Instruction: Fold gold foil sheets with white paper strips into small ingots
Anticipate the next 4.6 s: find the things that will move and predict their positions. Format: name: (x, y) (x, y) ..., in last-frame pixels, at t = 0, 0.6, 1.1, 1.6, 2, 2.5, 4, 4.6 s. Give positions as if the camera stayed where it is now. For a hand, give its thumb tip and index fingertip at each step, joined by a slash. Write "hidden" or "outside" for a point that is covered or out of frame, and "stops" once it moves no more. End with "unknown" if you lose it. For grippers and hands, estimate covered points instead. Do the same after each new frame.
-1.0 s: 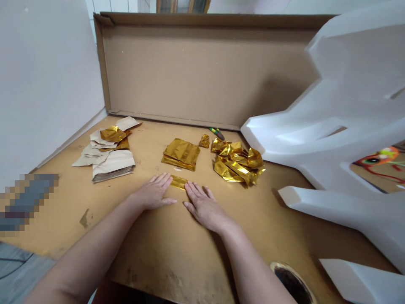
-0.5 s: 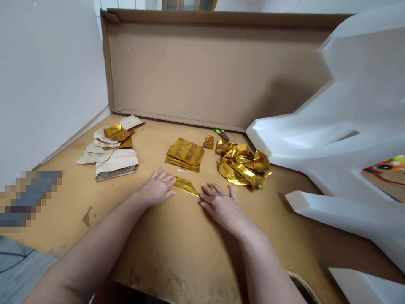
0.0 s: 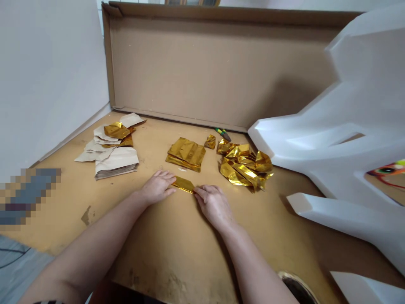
gold foil paper ingot: (184, 185) (185, 189) (185, 196) (182, 187) (185, 192) (187, 186) (185, 187) (186, 189)
left hand: (174, 189)/(176, 181) (176, 186)/(177, 188) (180, 193)/(178, 196) (171, 184)/(172, 188) (175, 189)/(175, 193) (169, 180)/(174, 179) (172, 182)/(173, 182) (174, 183)/(173, 185)
right hand: (196, 191)/(190, 191) (190, 191)/(190, 188) (186, 192)/(188, 200) (205, 183)/(208, 190) (196, 188)/(199, 195) (203, 184)/(201, 187) (200, 191)/(194, 187) (199, 192)/(194, 191)

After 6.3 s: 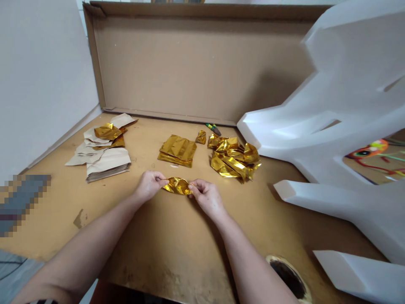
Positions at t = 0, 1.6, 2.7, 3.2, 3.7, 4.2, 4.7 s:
gold foil paper ingot: (178, 187) (217, 162) hidden hidden hidden hidden hidden
gold foil sheet with white paper backing: (178, 148) (178, 148) (177, 146) (177, 146) (174, 148) (174, 180) (179, 184)
left hand: (168, 181)/(165, 185) (165, 165)/(166, 177) (165, 167)/(167, 176) (165, 168)/(167, 176) (163, 163)/(162, 168) (168, 177)/(167, 172) (167, 179)/(164, 177)
right hand: (188, 185)/(187, 190) (219, 156)/(222, 162) (178, 156)/(177, 157) (179, 158)/(178, 162) (186, 153)/(180, 156) (190, 181)/(190, 184) (194, 181)/(196, 180)

